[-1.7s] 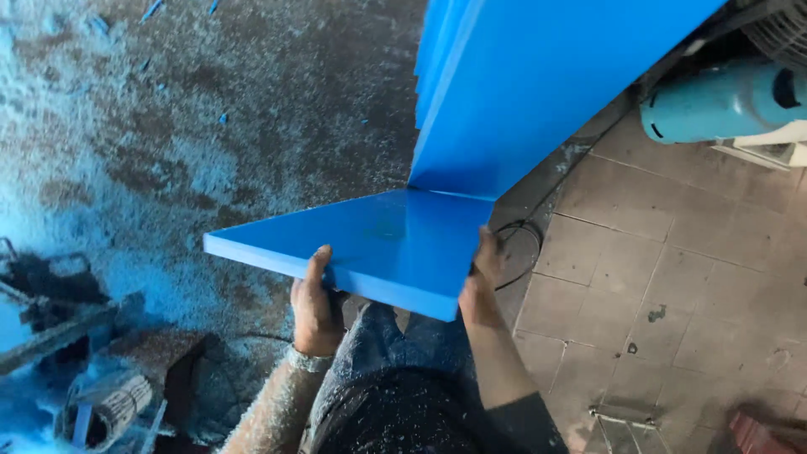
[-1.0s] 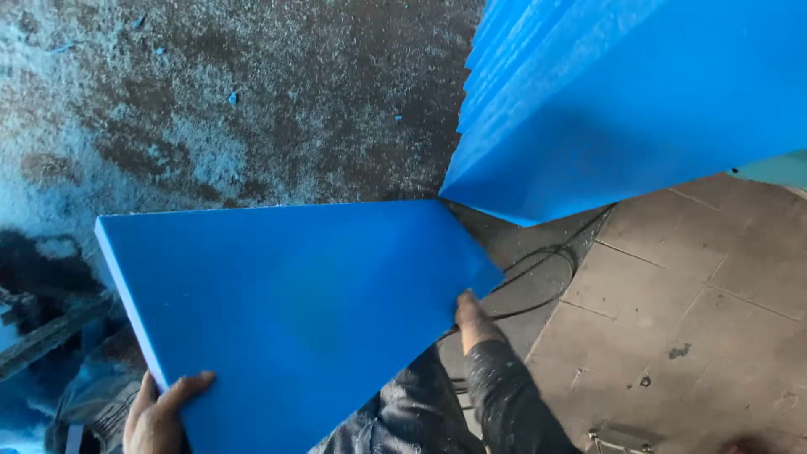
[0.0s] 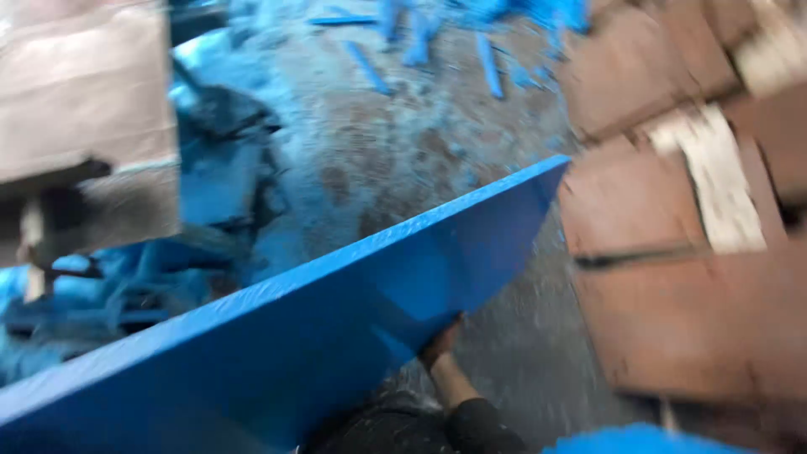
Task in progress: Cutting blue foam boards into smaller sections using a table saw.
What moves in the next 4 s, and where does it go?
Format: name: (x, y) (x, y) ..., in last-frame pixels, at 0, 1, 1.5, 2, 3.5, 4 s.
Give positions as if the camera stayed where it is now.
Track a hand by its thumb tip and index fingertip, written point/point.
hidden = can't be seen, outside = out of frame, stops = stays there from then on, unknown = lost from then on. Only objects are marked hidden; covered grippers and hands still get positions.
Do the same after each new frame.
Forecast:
blue foam board: (303, 334) (93, 141) outside outside outside outside
right hand: (464, 314)/(436, 309) (263, 17)/(249, 51) outside outside outside outside

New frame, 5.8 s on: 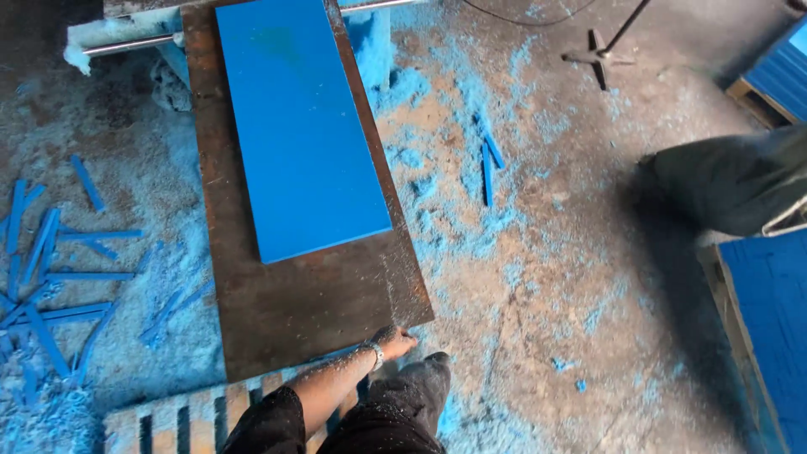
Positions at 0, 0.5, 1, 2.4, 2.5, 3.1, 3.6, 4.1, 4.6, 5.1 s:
blue foam board: (300, 124) (300, 124) (300, 124) (300, 124) (300, 124) (270, 92) (265, 94) (308, 103) (332, 64) outside
rusty brown sliding saw table: (303, 177) (303, 177) (303, 177) (252, 171) (256, 178) (370, 107) stops
left hand: (415, 343)/(407, 345) (492, 249)/(485, 255) (429, 179)/(438, 192) (327, 144)/(324, 144) (333, 145)/(336, 147) (345, 147)/(349, 158) (351, 255)/(351, 271) (358, 265)/(371, 282) (373, 217)/(376, 232) (393, 122)/(401, 143)

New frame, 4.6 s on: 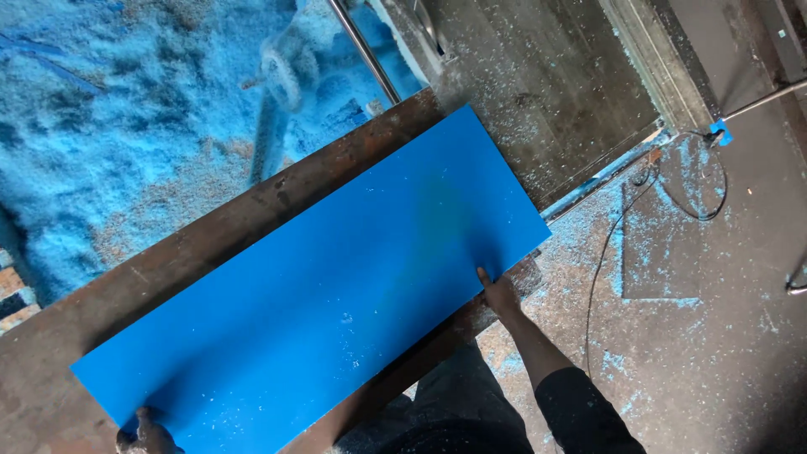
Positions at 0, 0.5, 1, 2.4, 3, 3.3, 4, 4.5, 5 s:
blue foam board: (322, 296) (422, 260) (470, 232) (439, 197) (428, 201) (428, 194) (443, 185) (445, 177) (484, 132)
left hand: (142, 400)/(126, 409) (286, 381)/(260, 401) (468, 284)/(432, 288) (304, 312)/(274, 334) (285, 288)/(266, 309) (292, 272)/(267, 290) (319, 273)/(297, 295) (322, 255)/(293, 274) (464, 237)/(422, 211)
right hand: (477, 269)/(485, 283) (588, 224)/(588, 244) (648, 104)/(635, 123) (601, 176)/(590, 199) (590, 174)/(583, 194) (600, 172)/(591, 192) (620, 152)/(607, 169) (616, 154)/(604, 171) (608, 160)/(620, 111)

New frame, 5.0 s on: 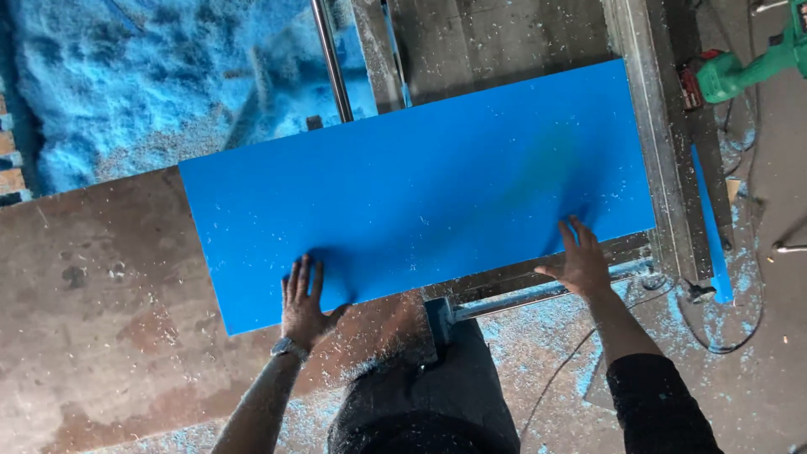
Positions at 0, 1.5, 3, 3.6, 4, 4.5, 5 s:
blue foam board: (422, 195) (422, 167) (423, 141) (423, 131) (424, 128) (422, 119) (427, 119)
rusty brown sliding saw table: (177, 296) (270, 241) (207, 240) (208, 224) (207, 222) (209, 217) (231, 202)
left hand: (348, 298)/(312, 258) (362, 274)/(340, 228) (365, 261)/(337, 215) (363, 251)/(334, 206) (360, 249)/(333, 202) (361, 243)/(332, 196) (357, 239)/(334, 190)
right hand: (537, 268)/(564, 222) (546, 236)/(562, 186) (549, 204)/(558, 154) (547, 197)/(558, 147) (547, 193)/(557, 143) (547, 186)/(557, 133) (547, 190)/(562, 138)

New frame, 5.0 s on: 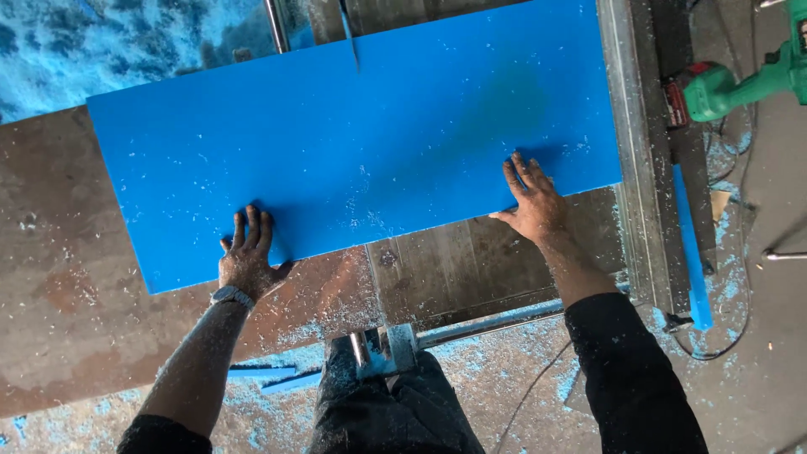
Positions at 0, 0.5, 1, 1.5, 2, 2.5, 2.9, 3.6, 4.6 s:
blue foam board: (363, 139) (359, 139) (355, 119) (354, 119) (349, 114) (353, 109) (341, 105) (324, 83) (161, 53)
rusty brown sliding saw table: (139, 240) (189, 228) (153, 222) (135, 228) (141, 217) (206, 203) (177, 210) (112, 203) (102, 156)
left hand: (292, 262)/(265, 212) (287, 255)/(257, 203) (286, 248)/(252, 198) (282, 248)/(249, 196) (281, 246)/(246, 190) (277, 234)/(240, 177) (273, 235)/(231, 180) (264, 224)/(220, 168) (235, 163)/(177, 97)
right hand: (491, 215)/(508, 162) (489, 212)/(505, 156) (489, 201)/(501, 145) (485, 193)/(500, 136) (485, 189)/(499, 133) (482, 182)/(499, 123) (480, 171)/(490, 109) (473, 155)/(487, 90) (458, 89)/(464, 16)

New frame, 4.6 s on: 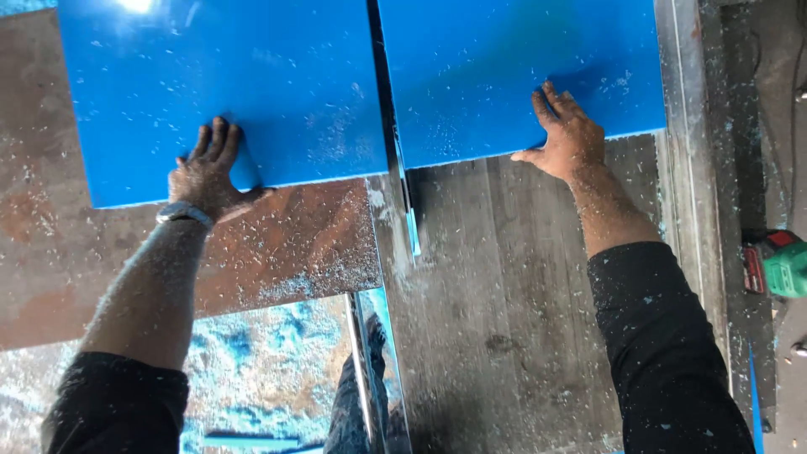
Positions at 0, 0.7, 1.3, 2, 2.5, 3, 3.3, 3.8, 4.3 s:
blue foam board: (227, 82) (198, 52) (233, 29) (281, 90) (259, 111) (192, 191) (192, 203) (380, 356) (440, 406)
square blue foam piece with green stain: (520, 69) outside stops
rusty brown sliding saw table: (145, 164) (125, 156) (49, 137) stops
left hand: (272, 197)/(232, 124) (259, 170)/(215, 102) (292, 139)/(255, 73) outside (83, 51)/(88, 51) (71, 161)/(87, 199) (66, 173)/(91, 202) (300, 288)/(275, 283) (360, 380)/(361, 357)
right hand: (515, 163)/(536, 95) (563, 183)/(580, 161) unknown

